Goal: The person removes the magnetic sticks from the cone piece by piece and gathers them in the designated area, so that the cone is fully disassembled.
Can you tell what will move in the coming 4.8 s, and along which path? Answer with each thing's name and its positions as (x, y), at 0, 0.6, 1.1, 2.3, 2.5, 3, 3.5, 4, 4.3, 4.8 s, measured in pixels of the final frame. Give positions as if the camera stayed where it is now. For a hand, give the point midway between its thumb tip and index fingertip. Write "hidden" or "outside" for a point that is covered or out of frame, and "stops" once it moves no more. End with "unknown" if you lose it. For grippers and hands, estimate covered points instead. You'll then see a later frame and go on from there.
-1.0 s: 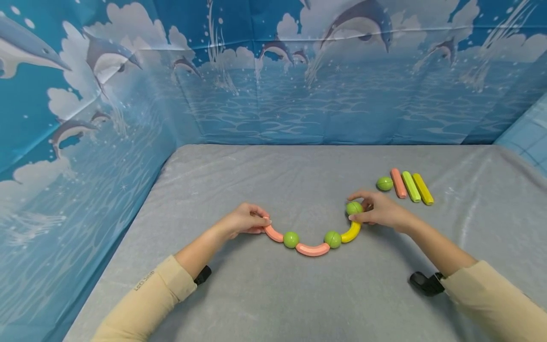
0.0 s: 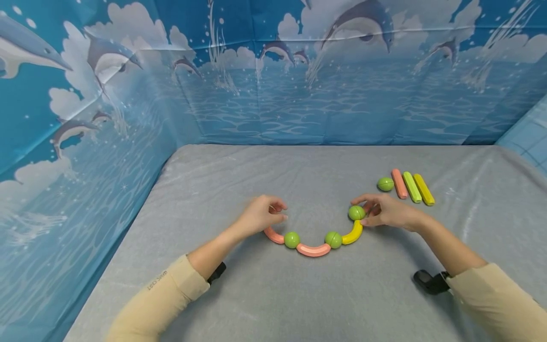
green magnetic ball: (356, 213) (356, 213) (356, 214) (356, 213) (355, 213) (355, 213) (359, 203) (385, 194) (390, 195) (390, 196)
left hand: (296, 215) (355, 231) (360, 234) stops
right hand: (364, 214) (362, 215) (362, 216) (362, 214) (362, 213) (361, 214) (365, 203) (390, 193) (395, 195) (396, 195)

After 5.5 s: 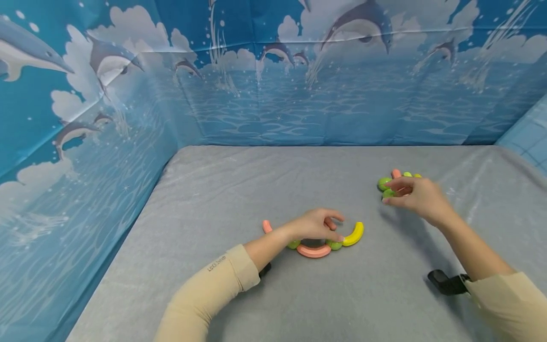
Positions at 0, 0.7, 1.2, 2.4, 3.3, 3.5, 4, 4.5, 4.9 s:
yellow curved magnetic stick: (356, 236) (354, 236) (354, 238) (365, 213) (351, 188) stops
left hand: (353, 230) (343, 242) (345, 243) (345, 244) (344, 244) (344, 244) (344, 244) (344, 241) (327, 237)
right hand: (392, 195) (354, 238) (352, 247) (362, 205) (355, 178) (355, 177) (355, 182) (357, 181) (353, 191)

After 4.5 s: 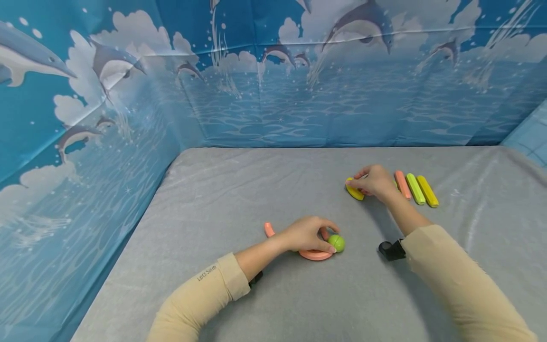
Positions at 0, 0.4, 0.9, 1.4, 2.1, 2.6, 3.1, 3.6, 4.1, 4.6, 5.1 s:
green magnetic ball: (337, 243) (336, 245) (336, 245) (335, 243) (336, 242) (345, 235) (376, 219) (400, 214) stops
left hand: (346, 242) (329, 239) (322, 248) (322, 256) stops
right hand: (359, 182) (355, 192) (344, 232) (336, 245) (339, 246) (348, 239) (377, 221) (399, 214) (401, 215) (400, 212) (402, 206)

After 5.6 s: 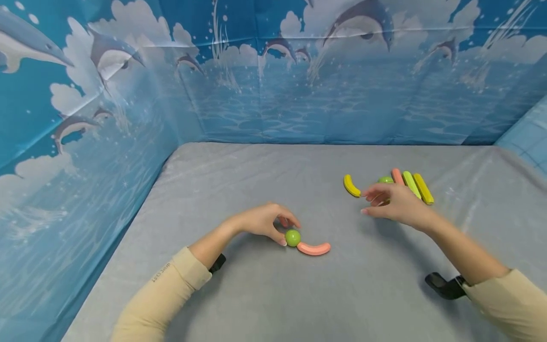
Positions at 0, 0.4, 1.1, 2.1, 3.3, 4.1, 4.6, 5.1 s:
pink curved magnetic stick: (314, 250) (314, 250) (307, 248) (310, 245) (342, 201) (340, 194) stops
right hand: (369, 205) (327, 232) (312, 253) (315, 249) (344, 196) (347, 191) (347, 192) (335, 200)

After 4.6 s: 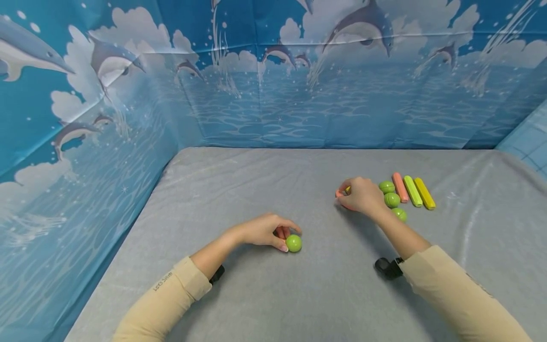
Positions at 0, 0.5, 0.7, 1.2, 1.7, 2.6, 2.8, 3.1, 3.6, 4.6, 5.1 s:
green magnetic ball: (293, 243) (293, 243) (293, 243) (293, 243) (293, 246) (299, 222) (300, 213) (305, 203) (307, 212) (344, 224) (376, 225)
pink curved magnetic stick: hidden (275, 237) (275, 237) (273, 237) (272, 239) (280, 205) (281, 196) (282, 189) (289, 194) (293, 200) (316, 202)
left hand: (303, 242) (299, 239) (292, 235) (286, 241) (282, 247) (293, 200) (293, 191) (292, 183) (299, 188) (303, 190) (328, 195)
right hand: (348, 196) (336, 205) (325, 213) (300, 236) (294, 246) (300, 222) (305, 212) (309, 200) (311, 208) (345, 223) (378, 224)

